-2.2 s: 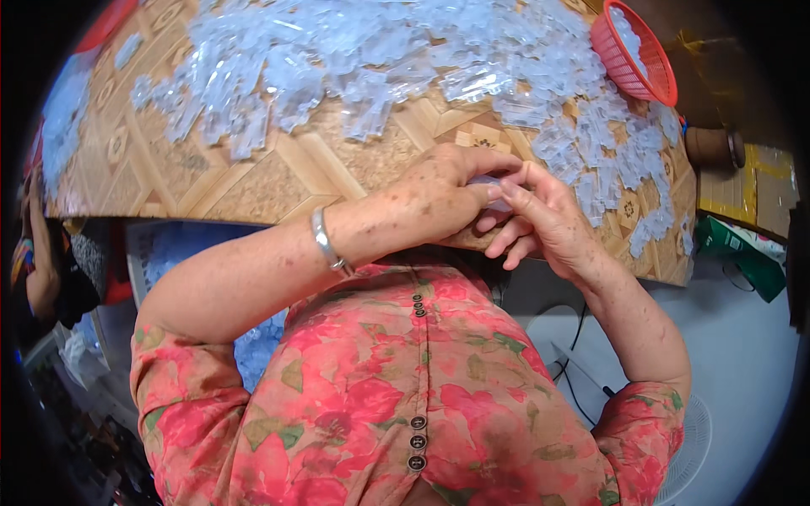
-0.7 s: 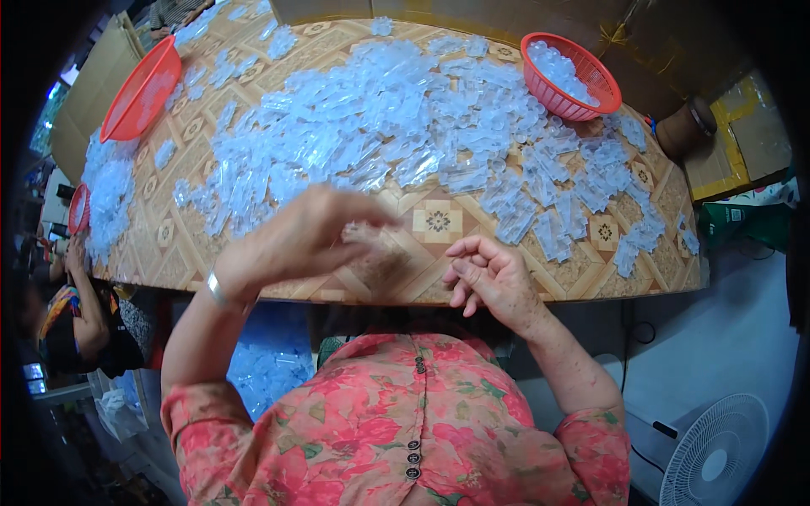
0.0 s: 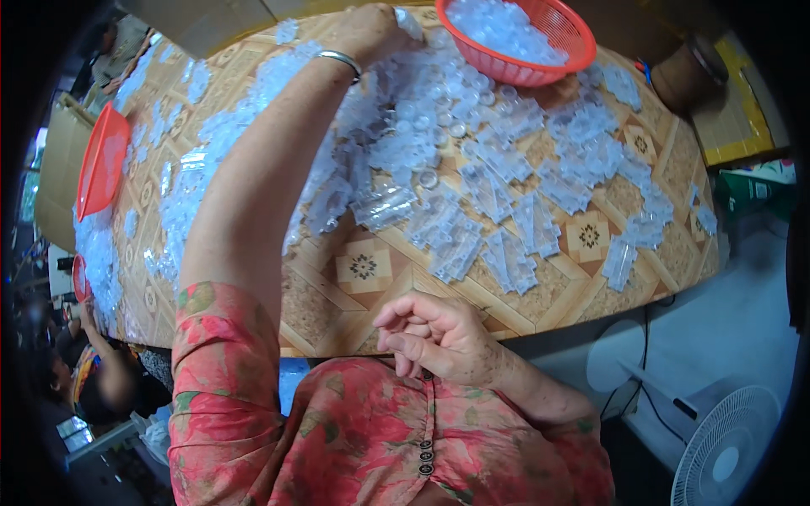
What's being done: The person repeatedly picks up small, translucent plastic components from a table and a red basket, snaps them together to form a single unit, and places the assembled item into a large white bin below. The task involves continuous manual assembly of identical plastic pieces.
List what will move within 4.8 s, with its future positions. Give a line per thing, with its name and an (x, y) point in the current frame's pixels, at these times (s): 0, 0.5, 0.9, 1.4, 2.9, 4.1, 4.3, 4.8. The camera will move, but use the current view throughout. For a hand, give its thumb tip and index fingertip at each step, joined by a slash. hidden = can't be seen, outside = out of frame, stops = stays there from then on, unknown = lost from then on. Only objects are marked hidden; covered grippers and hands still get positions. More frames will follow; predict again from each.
translucent plastic shell piece: (408, 23) (382, 115) (353, 276) (371, 304) (328, 274) (313, 272) stops
translucent plastic shell piece: hidden hidden hidden hidden (458, 225) (398, 278) (400, 273) (418, 237)
left hand: (400, 36)/(381, 31) (357, 41)/(343, 29) (379, 274)/(362, 213) (384, 306)/(384, 258) (360, 271)/(351, 222) (343, 263)/(341, 218) (338, 261)/(342, 220) (344, 269)/(345, 226)
right hand: (391, 339)/(379, 323) (394, 328)/(384, 311) (413, 298)/(412, 264) (406, 287)/(417, 244) (484, 259)/(490, 232) (414, 300)/(386, 254) (414, 295)/(393, 251) (450, 214)/(446, 184)

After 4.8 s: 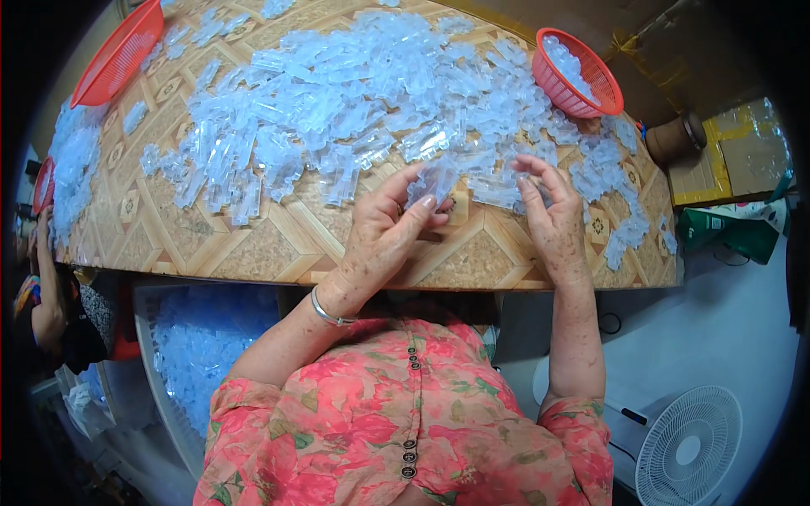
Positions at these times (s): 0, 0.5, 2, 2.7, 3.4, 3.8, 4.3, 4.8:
translucent plastic shell piece: (433, 183) (439, 197) (434, 182) (446, 199) (459, 215) stops
translucent plastic shell piece: hidden (470, 60) (480, 188) (468, 194) (464, 216) stops
left hand: (431, 198)/(434, 164) (440, 216)/(444, 177) (437, 198)/(439, 163) (451, 224)/(449, 175) (439, 224)/(455, 183) (442, 228)/(457, 190) stops
right hand: (521, 180)/(520, 159) (467, 69)/(464, 51) (487, 197)/(500, 183) (452, 231)/(490, 169) (448, 247)/(485, 182) (448, 248)/(486, 184) (447, 248)/(487, 187) (441, 248)/(486, 190)

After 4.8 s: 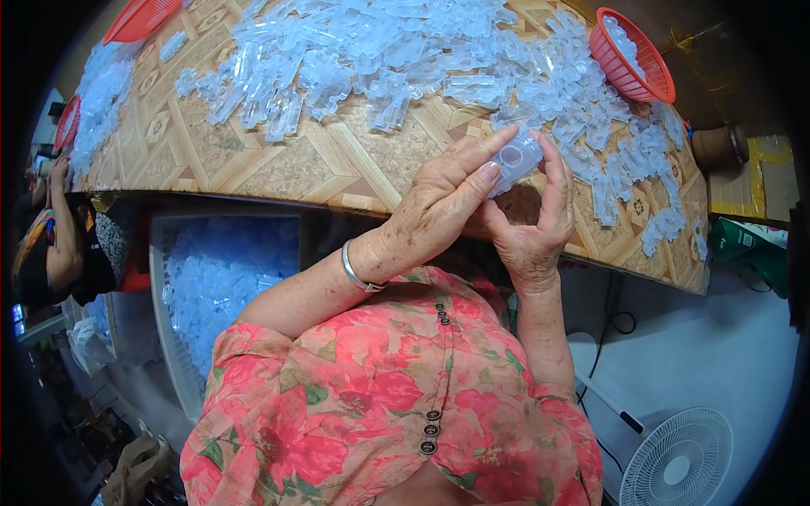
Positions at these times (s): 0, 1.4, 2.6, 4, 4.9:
translucent plastic shell piece: (513, 161) (510, 163) (473, 168) stops
translucent plastic shell piece: (516, 162) (514, 165) (476, 170) stops
small clear plastic ring: hidden hidden hidden (528, 202) (511, 188)
left hand: (494, 167)/(513, 133) (497, 192)/(515, 141) (455, 181)/(470, 145) (461, 184)/(475, 132) (463, 185)/(477, 134)
right hand: (483, 191)/(540, 135) (475, 195)/(537, 141) (482, 185)/(491, 155) (530, 214)/(537, 197) (512, 195)/(515, 184)

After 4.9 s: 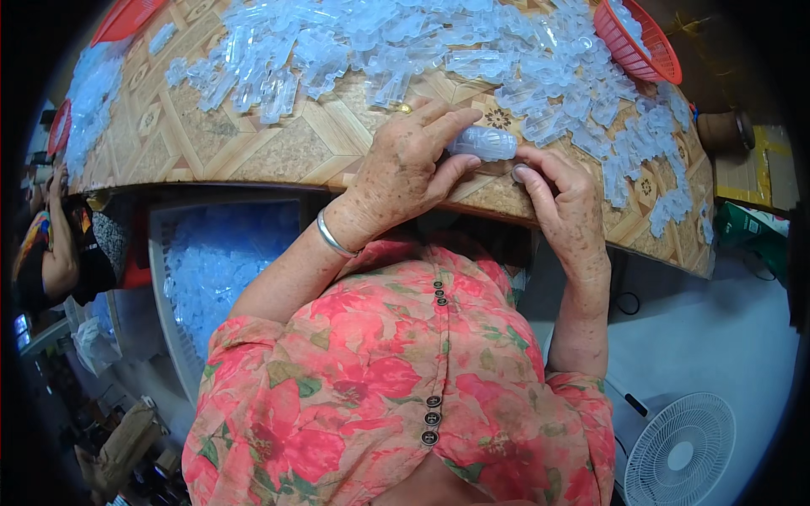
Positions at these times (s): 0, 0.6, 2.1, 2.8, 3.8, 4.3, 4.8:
translucent plastic shell piece: (483, 143) (483, 144) (499, 151) (508, 155) hidden hidden hidden
translucent plastic shell piece: (486, 144) (486, 146) (500, 153) (509, 157) hidden hidden hidden
small clear plastic ring: (518, 164) (514, 146) hidden hidden hidden hidden hidden
left hand: (468, 162)/(482, 110) (469, 160)/(479, 118) (501, 146)/(498, 141) (502, 153)/(505, 139) (346, 62)/(360, 35) outside outside
right hand: (518, 172)/(522, 161) (508, 161)/(518, 137) (510, 132)/(489, 137) (507, 132)/(494, 140) (508, 163)/(497, 156) (500, 190)/(491, 179) (498, 186)/(489, 174)

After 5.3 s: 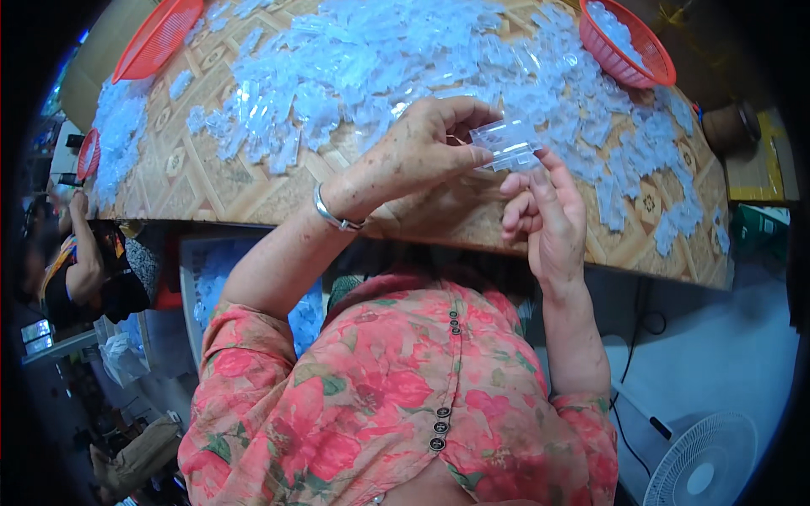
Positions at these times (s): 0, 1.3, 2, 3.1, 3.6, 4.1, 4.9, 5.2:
translucent plastic shell piece: (505, 143) (496, 194) (472, 179) (439, 136) (436, 136) (429, 162) (408, 155) (407, 157)
translucent plastic shell piece: hidden hidden (465, 8) (503, 128) (480, 140) (489, 134) (450, 166) (450, 166)
left hand: (489, 154)/(498, 126) (494, 197)/(499, 177) (465, 182)/(458, 169) (419, 130)/(443, 107) (416, 135)/(436, 101) (408, 145)/(443, 129) (417, 165)/(426, 131) (420, 170)/(424, 127)
right hand: (537, 168)/(525, 146) (603, 204)/(615, 185) (464, 19)/outside (539, 136)/(525, 123) (504, 159)/(504, 133) (531, 118)/(509, 102) (407, 56)/(394, 12) (437, 27)/(437, 7)

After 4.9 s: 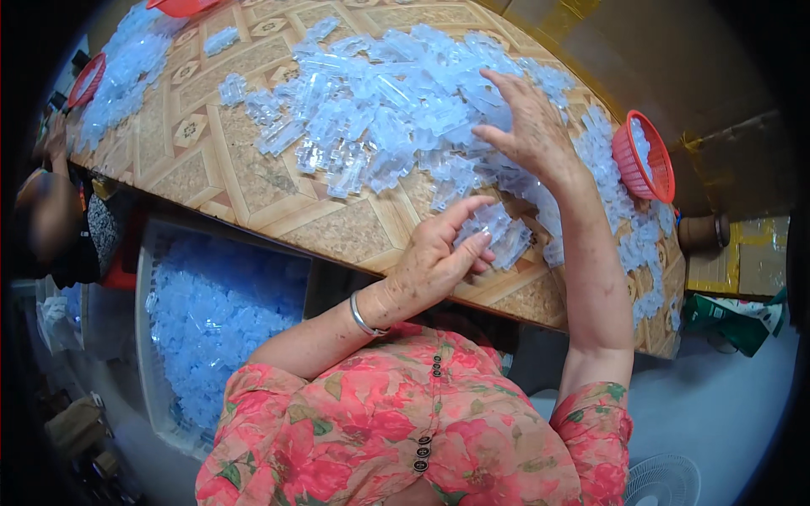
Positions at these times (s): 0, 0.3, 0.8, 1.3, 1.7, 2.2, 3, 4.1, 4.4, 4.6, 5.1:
translucent plastic shell piece: (482, 225) (482, 227) (478, 222) (474, 219) (480, 222) (498, 230) (501, 226) (526, 252) (532, 257) (537, 261) (533, 271)
translucent plastic shell piece: hidden (511, 80) (570, 165) (556, 195) (547, 224) (531, 246) (548, 228) (532, 254) (536, 259) (541, 264) (537, 273)
left hand: (484, 235)/(491, 202) (486, 240)/(491, 199) (485, 239)/(487, 195) (481, 233)/(481, 191) (489, 233)/(487, 197) (509, 241)/(507, 205) (485, 211)/(504, 195) (517, 262)/(530, 214) (521, 271)/(536, 217) (523, 277)/(539, 222) (524, 289)/(541, 234)
right hand: (485, 120)/(491, 75) (507, 97)/(511, 78) (588, 173)/(584, 146) (560, 196)/(568, 174) (563, 240)/(559, 235) (549, 273)/(550, 240) (550, 257)/(569, 234) (505, 283)/(554, 223) (507, 284)/(561, 229) (507, 287)/(564, 237) (503, 289)/(562, 247)

